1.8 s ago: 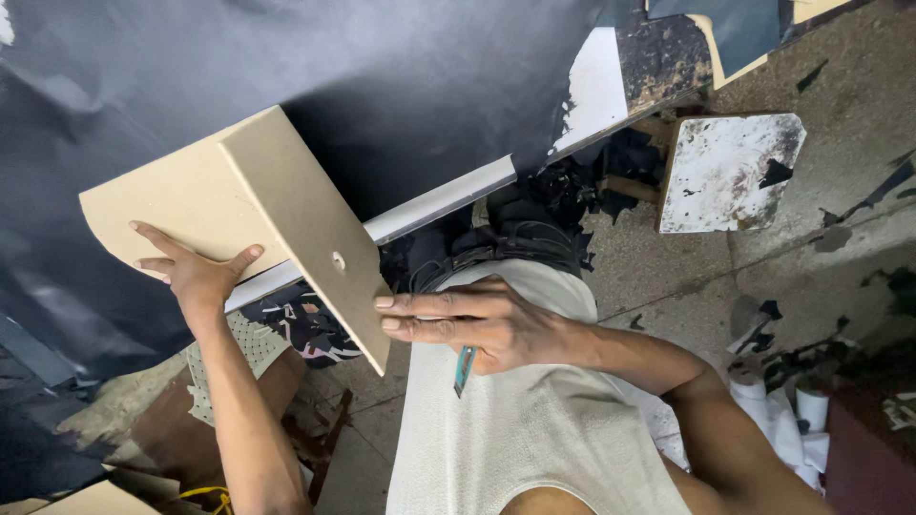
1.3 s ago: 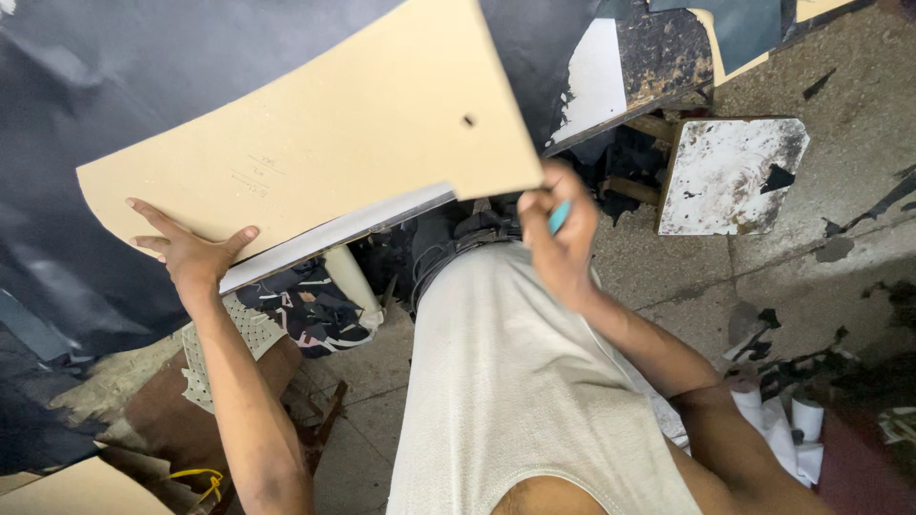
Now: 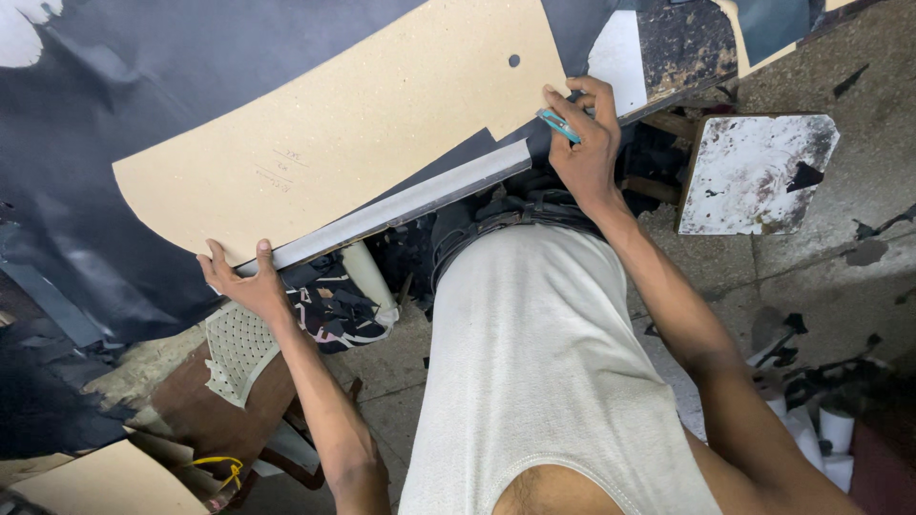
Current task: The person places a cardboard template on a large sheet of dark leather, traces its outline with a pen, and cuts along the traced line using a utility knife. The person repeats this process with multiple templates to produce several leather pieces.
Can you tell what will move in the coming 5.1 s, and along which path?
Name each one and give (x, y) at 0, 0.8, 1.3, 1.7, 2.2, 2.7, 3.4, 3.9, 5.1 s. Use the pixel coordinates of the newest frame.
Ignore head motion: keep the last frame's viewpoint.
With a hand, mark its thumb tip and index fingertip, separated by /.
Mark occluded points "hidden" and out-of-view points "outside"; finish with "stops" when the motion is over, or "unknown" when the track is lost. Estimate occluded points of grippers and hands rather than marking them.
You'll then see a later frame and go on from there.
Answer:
large curved cardboard template: (351, 129) (340, 138) (342, 137) (353, 137) (354, 130) (351, 130) (367, 131) (365, 116) (367, 128)
teal utility knife: (560, 126) (564, 117) (561, 116) (564, 116) (567, 118) (574, 115) (618, 103) (603, 99) (650, 42)
left hand: (268, 238)/(211, 240) (294, 241)/(210, 242) (297, 240)/(211, 242) (298, 235)/(215, 238) (298, 236)/(217, 236) (292, 223)/(197, 226) (304, 226)/(194, 194) (312, 212)/(213, 210) (305, 220)/(216, 224)
right hand: (557, 117)/(547, 88) (561, 113)/(549, 85) (558, 108)/(541, 83) (550, 107)/(545, 84) (549, 114)/(547, 93) (555, 114)/(553, 90) (603, 103)/(593, 83) (600, 98)/(586, 65) (627, 41)/(634, 26)

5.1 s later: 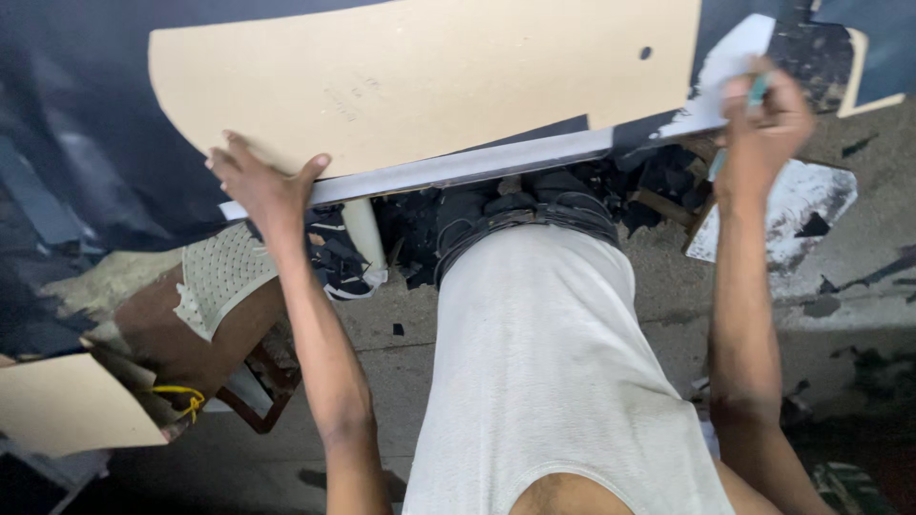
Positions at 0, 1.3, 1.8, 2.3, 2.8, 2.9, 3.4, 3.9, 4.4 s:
large curved cardboard template: (422, 83) (401, 129) stops
teal utility knife: (756, 92) (153, 111) (192, 108) (233, 105) (430, 39) (479, 23) outside (233, 136) (227, 158)
left hand: (326, 162)/(223, 138) (315, 209)/(234, 145) (316, 207)/(234, 144) (322, 208)/(238, 140) (340, 198)/(244, 116) (347, 196)/(248, 116) (331, 154)/(248, 118) (336, 165)/(277, 148) (312, 168)/(248, 150)
right hand: (735, 83)/(743, 70) (164, 114)/(132, 98) (182, 115)/(140, 96) (200, 111)/(158, 88) (517, 61)/(473, 14) (635, 41)/outside outside (291, 195)/(262, 213) (271, 186)/(291, 216)

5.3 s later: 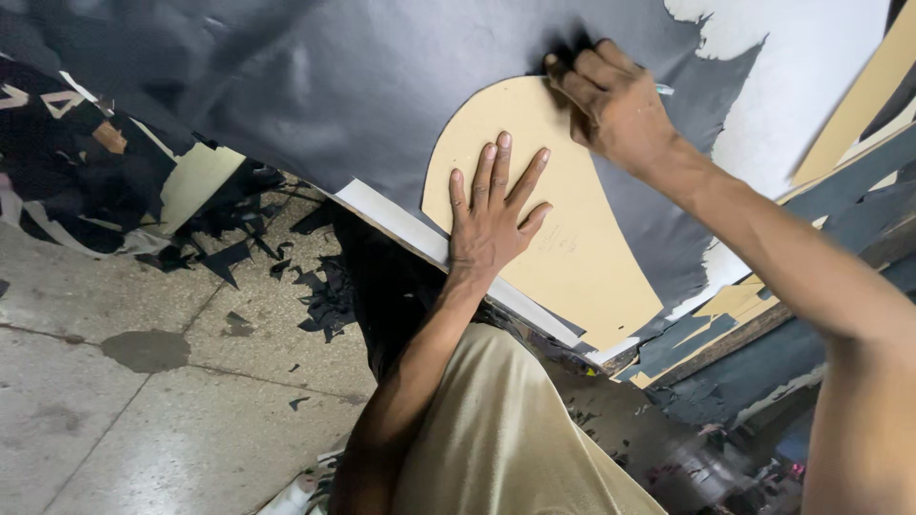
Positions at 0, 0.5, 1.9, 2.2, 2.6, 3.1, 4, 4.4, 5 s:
teal utility knife: (651, 87) (582, 117) hidden (563, 301) hidden hidden (660, 294) (669, 294) (624, 337)
left hand: (550, 202)/(545, 152) (542, 215)/(540, 156) (474, 165)/(541, 107) (509, 203)/(555, 106) (494, 167)/(549, 60) (528, 183)/(591, 88) (616, 304)/(648, 282) (608, 309)/(660, 288) (609, 283)/(631, 260)
right hand: (575, 95)/(554, 64) (595, 132)/(598, 113) (435, 253)/(441, 216) (527, 293)/(530, 265) (606, 312)/(609, 292) (616, 311)/(622, 292) (656, 296)/(665, 291) (673, 287)/(672, 288) (622, 341)/(626, 332)

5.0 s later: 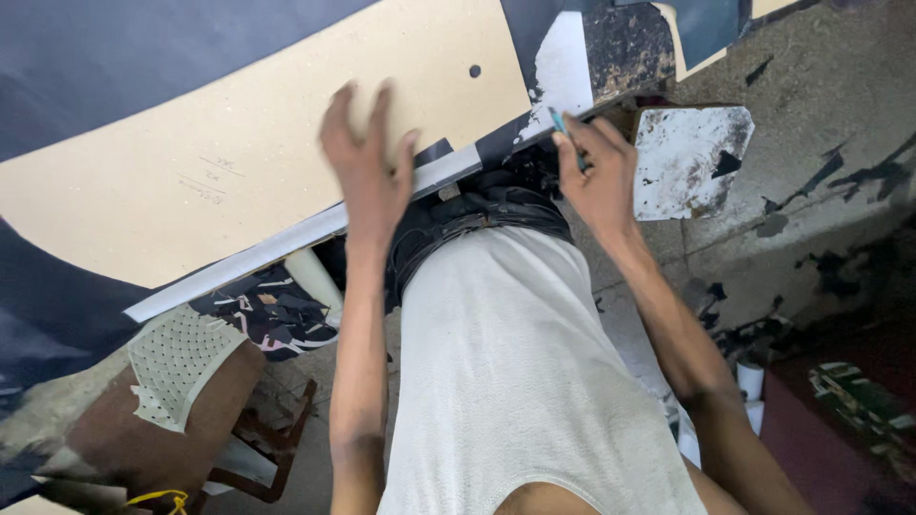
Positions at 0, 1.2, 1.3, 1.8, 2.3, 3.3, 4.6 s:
large curved cardboard template: (272, 150) (258, 164) (261, 163) (266, 175) (266, 175) (266, 175) (251, 209)
teal utility knife: (563, 129) (552, 125) (552, 120) (635, 70) (509, 131) (551, 125) (594, 109)
left hand: (416, 135)/(382, 90) (273, 223)/(233, 214) (273, 221)/(232, 214) (317, 211)/(294, 196) (454, 196)/(457, 179) (462, 130)/(429, 65) (215, 184)/(170, 158)
right hand: (561, 141)/(562, 118) (515, 120)/(521, 89) (518, 117)/(521, 87) (623, 88)/(623, 63) (533, 145)/(496, 128) (502, 163)/(485, 158) (542, 108)/(532, 85)

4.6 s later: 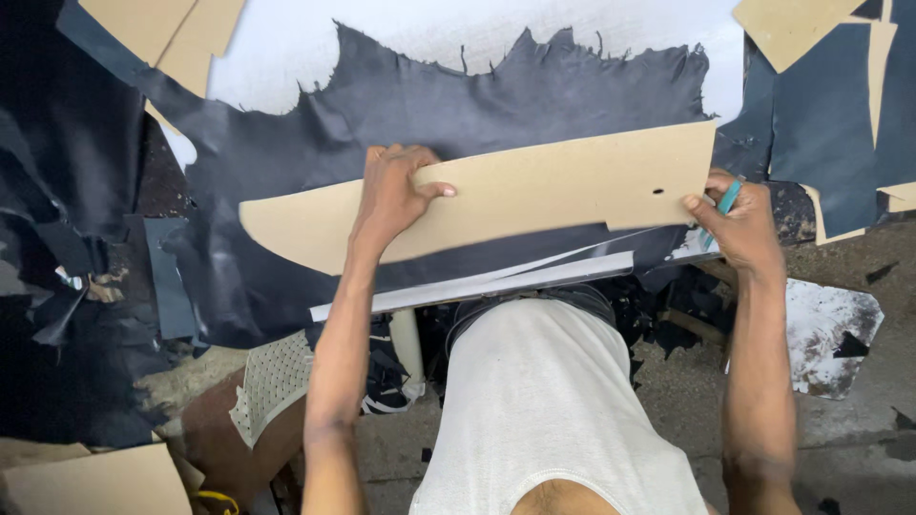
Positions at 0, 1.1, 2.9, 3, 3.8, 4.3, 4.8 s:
large curved cardboard template: (487, 193) hidden (260, 52) stops
teal utility knife: (727, 202) (695, 206) (660, 30) (698, 55) (695, 144) (699, 163) (711, 170)
large dark leather sheet: (401, 126) (401, 126) (401, 126) (401, 126) (372, 158) (400, 179) (424, 171)
curved dark leather panel: (494, 250) (443, 224) hidden hidden hidden hidden hidden
left hand: (454, 183)/(436, 161) (335, 281)/(307, 267) unknown
right hand: (685, 195)/(679, 179) (659, 204)/(665, 202) outside (674, 26)/(695, 17) (657, 142)/(683, 139) (674, 179)/(691, 174) (686, 163)/(697, 173)

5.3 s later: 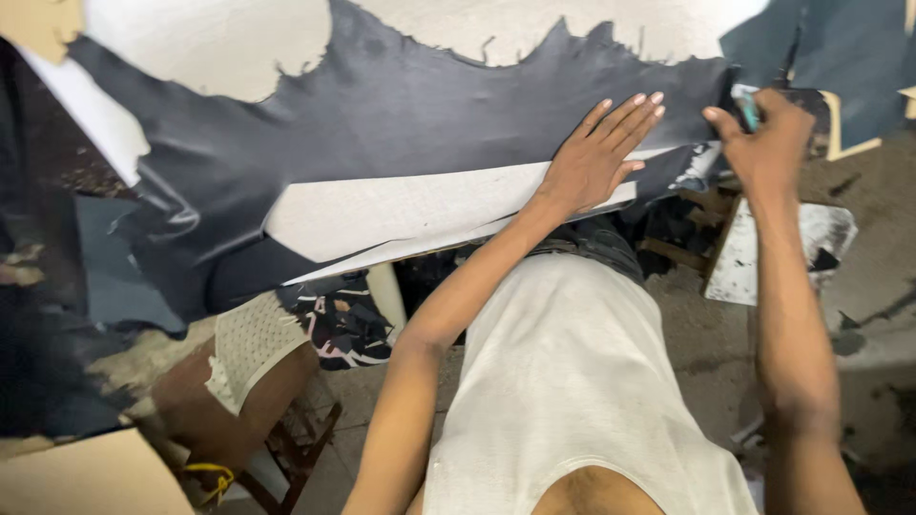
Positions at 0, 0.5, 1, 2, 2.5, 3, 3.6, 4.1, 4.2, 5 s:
teal utility knife: (747, 109) (871, 153) outside outside outside (589, 35) (526, 109) (571, 173) (570, 189) (568, 191)
large dark leather sheet: (394, 129) (368, 124) (352, 139) stops
small rectangular cardboard template: hidden hidden hidden hidden outside outside (394, 157) (420, 186) (426, 211) (430, 221)
left hand: (646, 166)/(660, 108) (315, 154)/(265, 132) (306, 163)/(262, 139) (282, 198)/(244, 179) (299, 211)/(275, 190) (300, 222)/(297, 209) (318, 213)/(304, 198) (318, 213)/(301, 200) (317, 215)/(309, 207) (325, 216)/(320, 210)
right hand: (710, 114)/(742, 121) (880, 129)/(855, 135) (907, 122)/outside unknown

